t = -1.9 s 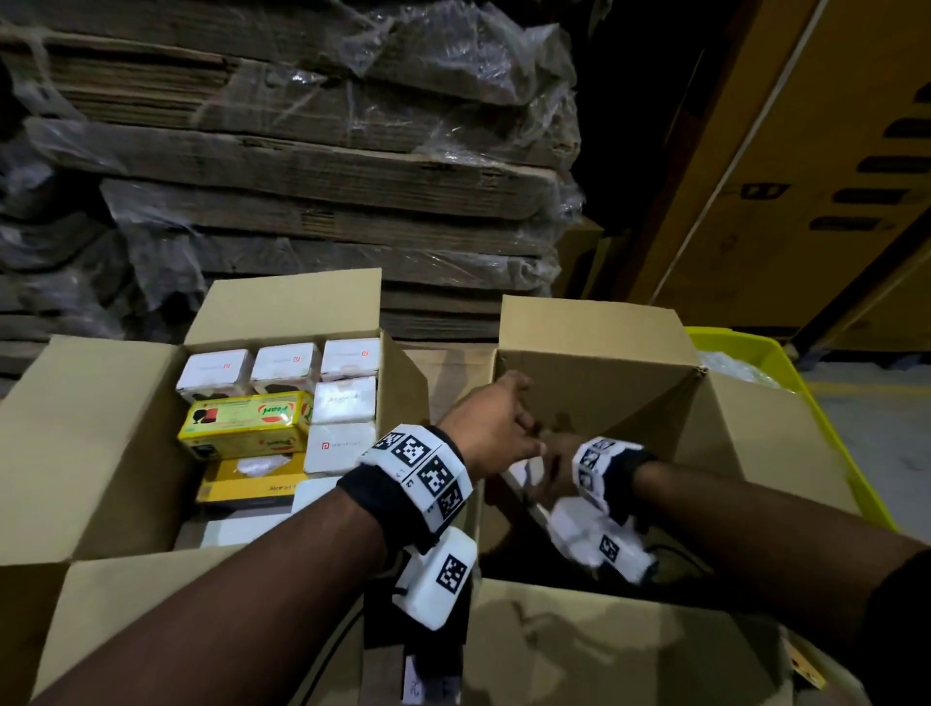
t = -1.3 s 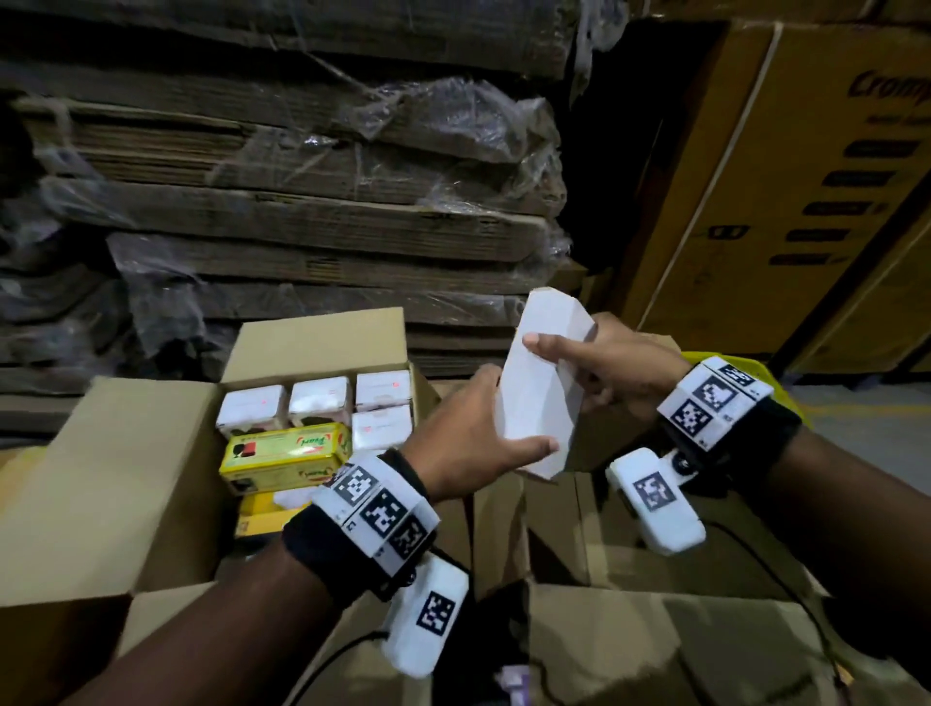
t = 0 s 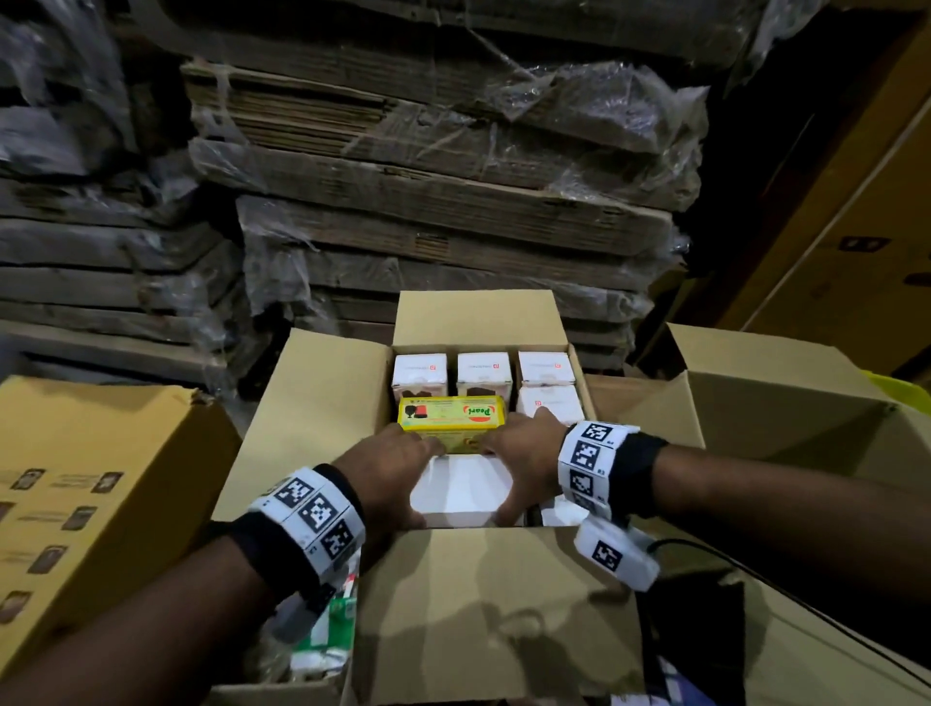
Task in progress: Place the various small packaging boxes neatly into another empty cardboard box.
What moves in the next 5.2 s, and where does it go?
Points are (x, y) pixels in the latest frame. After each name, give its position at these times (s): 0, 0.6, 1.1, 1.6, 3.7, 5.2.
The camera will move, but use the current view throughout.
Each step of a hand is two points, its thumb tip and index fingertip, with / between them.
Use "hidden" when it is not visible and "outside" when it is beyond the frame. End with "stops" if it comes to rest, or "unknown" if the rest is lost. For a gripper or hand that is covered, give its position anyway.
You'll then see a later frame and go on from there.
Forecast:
plain white box: (460, 491) (462, 505) (466, 508) (470, 506) (454, 507) (454, 507)
left hand: (431, 518)/(445, 445) (422, 524)/(434, 478) (427, 528)/(445, 473) (432, 524)/(450, 470) outside/(721, 660) (398, 405)/(396, 387)
right hand: (488, 527)/(485, 456) (494, 530)/(476, 474) (485, 519)/(502, 475) (495, 514)/(475, 470) outside (561, 530)/(565, 440)

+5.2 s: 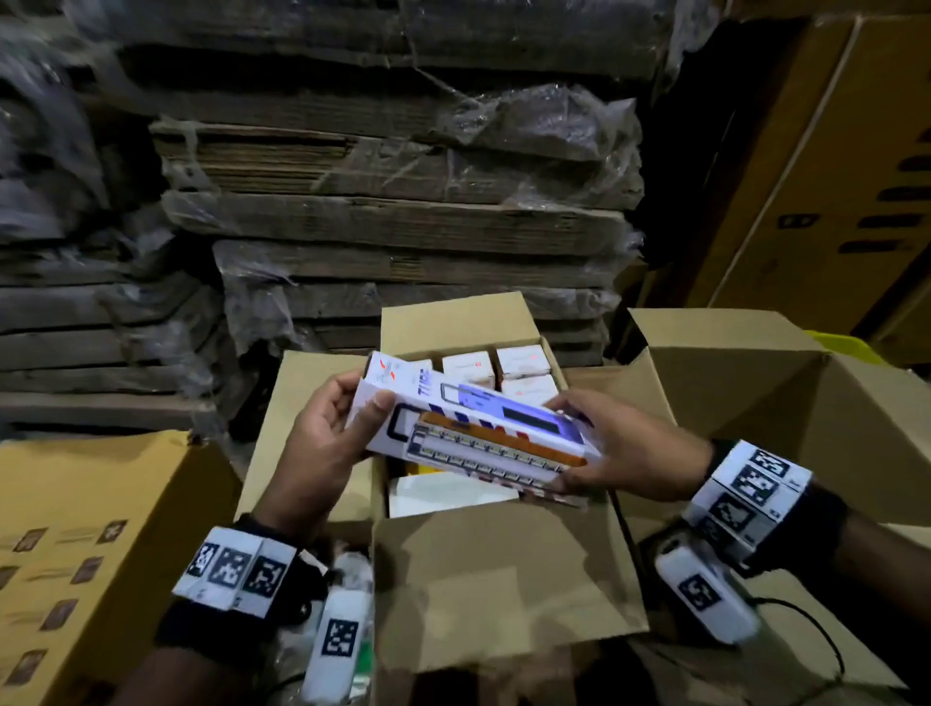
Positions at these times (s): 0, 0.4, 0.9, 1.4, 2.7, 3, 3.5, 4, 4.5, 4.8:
long purple and white tube light box: (474, 429) (479, 441) (486, 436) (488, 419) (469, 388) (478, 395) (478, 401) (471, 389) (495, 416) (504, 430)
small white Halley 20K box: hidden hidden hidden hidden (542, 427) (539, 428) (551, 420) (574, 364) (602, 302) (565, 327)
left hand: (393, 392)/(388, 384) (415, 456)/(386, 387) (437, 474)/(425, 400) (440, 460)/(428, 403) (431, 430)/(415, 390) (437, 437)/(420, 396) (441, 441)/(423, 400) (436, 441)/(427, 397) (445, 454)/(439, 400) (463, 457)/(458, 405)
right hand: (548, 488)/(542, 413) (539, 464)/(535, 394) (538, 457)/(533, 389) (561, 443)/(555, 370) (542, 448)/(529, 408) (534, 452)/(522, 414) (552, 445)/(519, 384) (596, 357)/(582, 308) (643, 283)/(635, 248) (596, 312)/(586, 272)

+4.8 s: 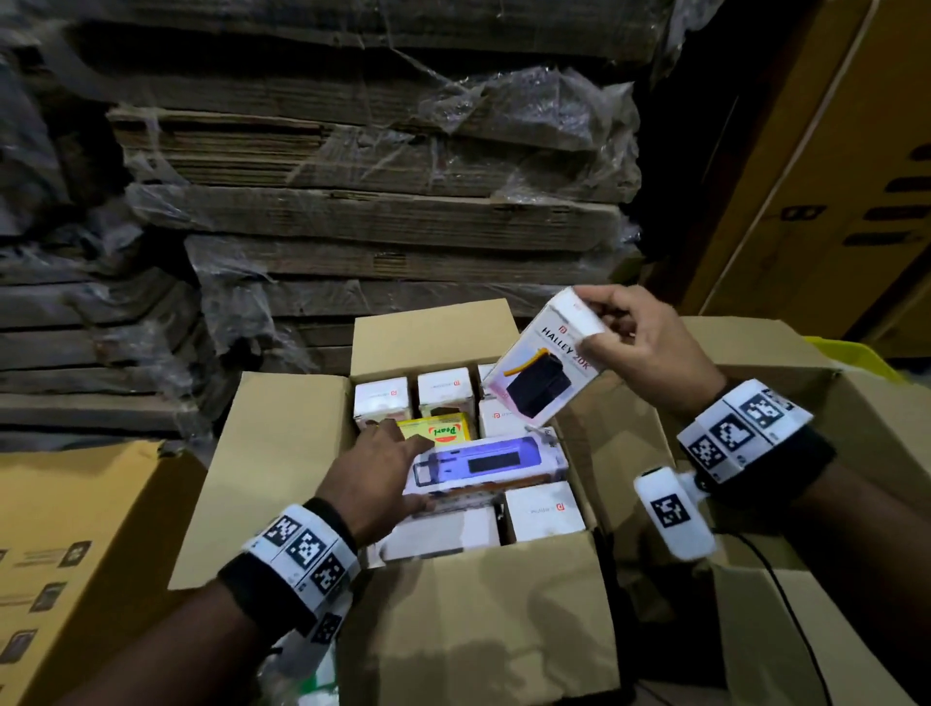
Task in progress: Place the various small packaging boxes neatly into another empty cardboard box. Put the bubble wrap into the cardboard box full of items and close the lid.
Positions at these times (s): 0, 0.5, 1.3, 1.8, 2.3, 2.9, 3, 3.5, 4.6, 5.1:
long purple and white tube light box: (480, 466) (470, 470) (457, 457) (457, 457) (449, 460) (474, 458) (542, 458) stops
small white Halley 20K box: (545, 358) (472, 380) (410, 516) (424, 523) (428, 524) stops
cardboard box with handle slot: (764, 488) (764, 488) (764, 488) (764, 488) (764, 488) (764, 488) (764, 488) (764, 488) (764, 488) (850, 451)
left hand: (436, 494)/(433, 432) (418, 509)/(410, 456) (339, 491)/(367, 487) (396, 520)/(385, 485) (405, 529)/(392, 468) (442, 504)/(423, 457) (476, 482)/(459, 440) (818, 471)/(814, 423) outside outside/(878, 418)
right hand: (582, 341)/(572, 291) (499, 362)/(499, 304) (449, 504)/(468, 488) (456, 504)/(459, 479) (508, 495)/(505, 469) (521, 481)/(517, 444) (543, 470)/(539, 424) (840, 468)/(840, 428) outside outside

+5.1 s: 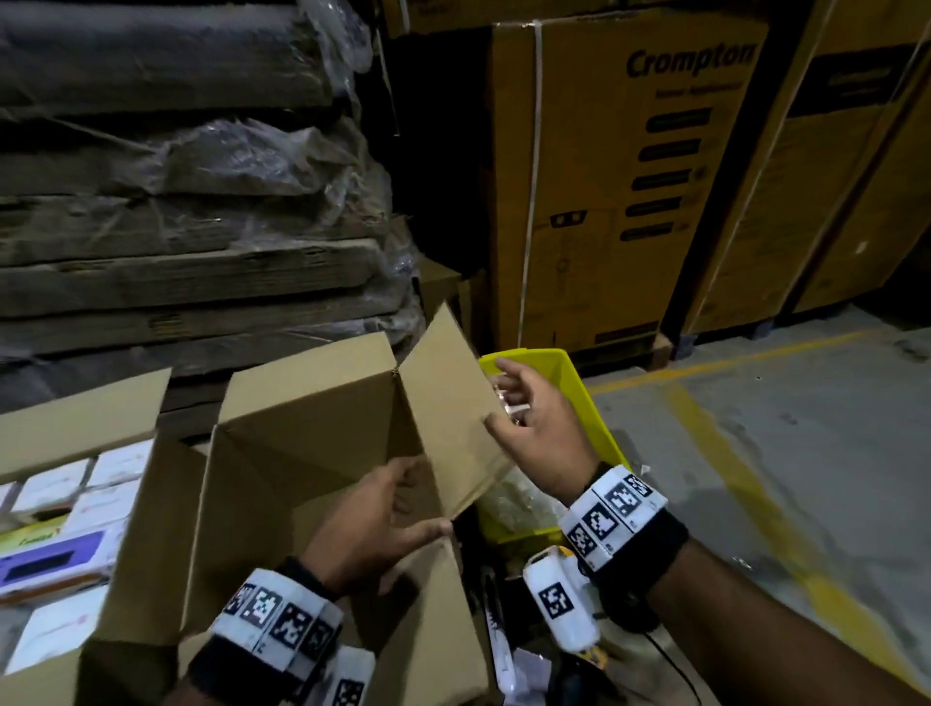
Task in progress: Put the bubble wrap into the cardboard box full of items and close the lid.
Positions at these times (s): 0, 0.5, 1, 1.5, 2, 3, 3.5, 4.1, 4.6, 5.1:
cardboard box with handle slot: (327, 509) (331, 531) (338, 521) (329, 529) (319, 532) (261, 517) (288, 499) (286, 478) (287, 504) (299, 496)
left hand: (451, 522)/(430, 452) (220, 537)/(204, 560) (220, 522)/(257, 565) (142, 525)/(59, 509) (338, 559)/(315, 505) (108, 519)/(152, 491) (293, 525)/(295, 468) (263, 494)/(282, 449) (276, 492)/(281, 427) (289, 511)/(290, 438)
right hand: (486, 417)/(495, 361) (334, 569)/(357, 529) (381, 522)/(412, 451) (397, 503)/(419, 446) (459, 506)/(409, 493) (405, 481)/(427, 460) (401, 469)/(408, 450) (374, 331)/(422, 329) (433, 419)/(385, 403) (387, 479)/(403, 432)

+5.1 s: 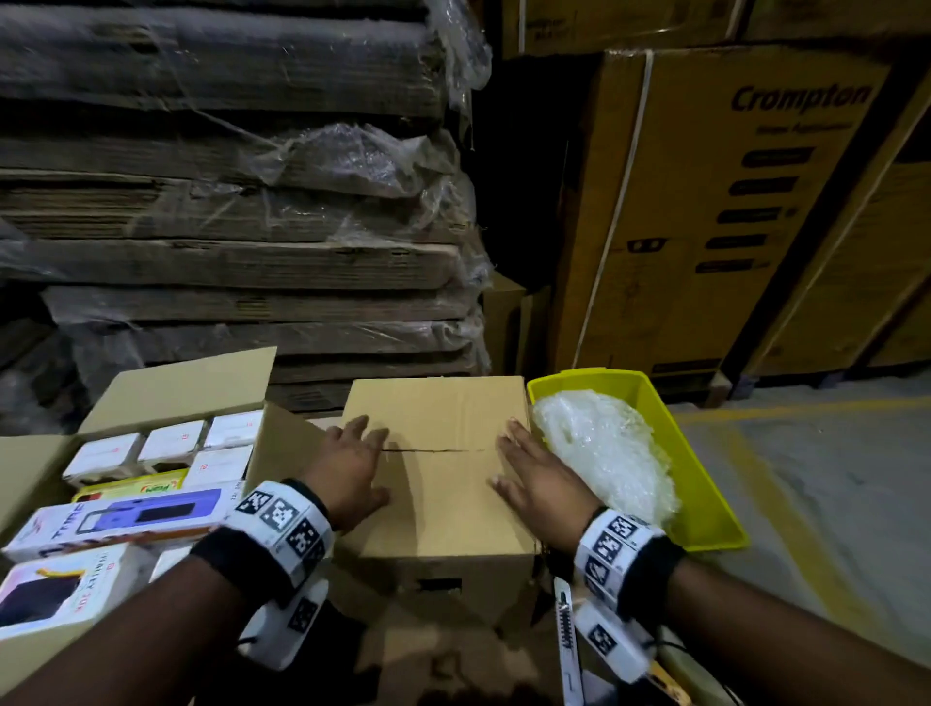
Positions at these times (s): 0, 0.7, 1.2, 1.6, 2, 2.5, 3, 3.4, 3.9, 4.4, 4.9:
cardboard box with handle slot: (439, 480) (445, 472) (398, 488) stops
bubble wrap: (608, 451) (620, 474) (610, 461) (647, 457) (753, 435) (680, 397) (322, 465) outside outside outside outside
left hand: (394, 495)/(395, 426) (434, 531)/(423, 430) (608, 500)/(588, 444) (621, 482)/(580, 415) (689, 469)/(630, 398) (558, 347)/(525, 300) (298, 359)/(279, 324) outside outside outside outside
right hand: (488, 478)/(499, 434) (585, 434)/(582, 404) (585, 491)/(629, 416) (654, 439)/(644, 422) (706, 396)/(691, 376) (691, 382)/(651, 333) (466, 481)/(455, 438) (148, 396)/(216, 322) outside (169, 453)/(178, 415) (135, 452)/(132, 383)

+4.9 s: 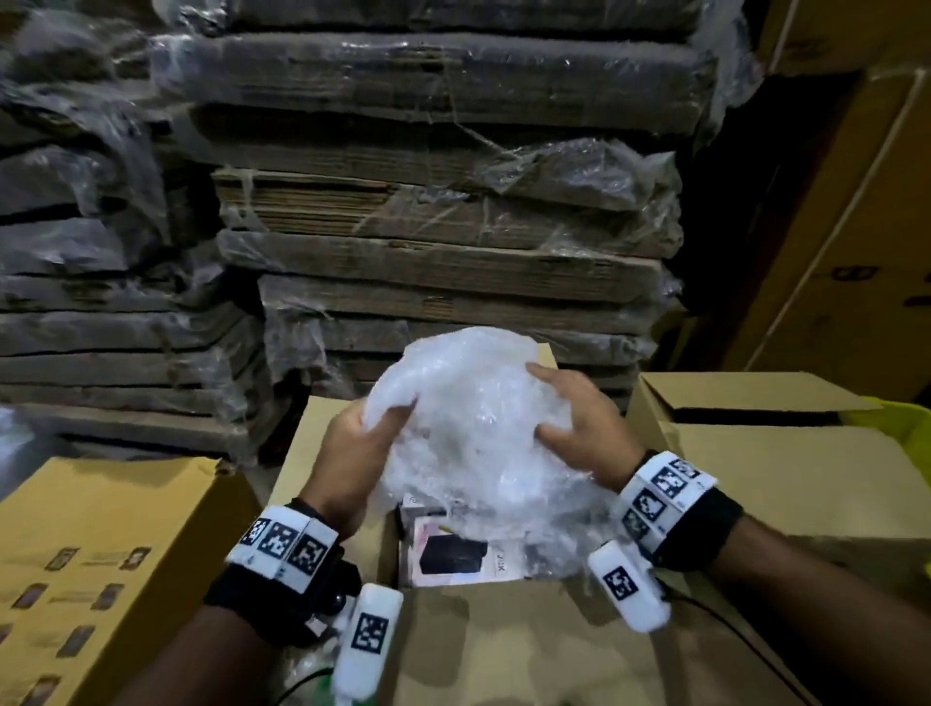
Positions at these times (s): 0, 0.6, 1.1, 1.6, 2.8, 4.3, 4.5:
bubble wrap: (480, 437) (513, 470) (498, 462) (504, 477) stops
left hand: (421, 397)/(417, 397) (460, 472)/(451, 437) (466, 467)/(434, 400) (484, 524)/(454, 444) (486, 521)/(430, 437) (461, 521)/(430, 442) (435, 502)/(398, 418)
right hand: (535, 428)/(529, 363) (536, 458)/(543, 396) (510, 543)/(505, 432) (563, 541)/(550, 449) (510, 473)/(525, 404) (622, 527)/(616, 501) (671, 547)/(683, 589)

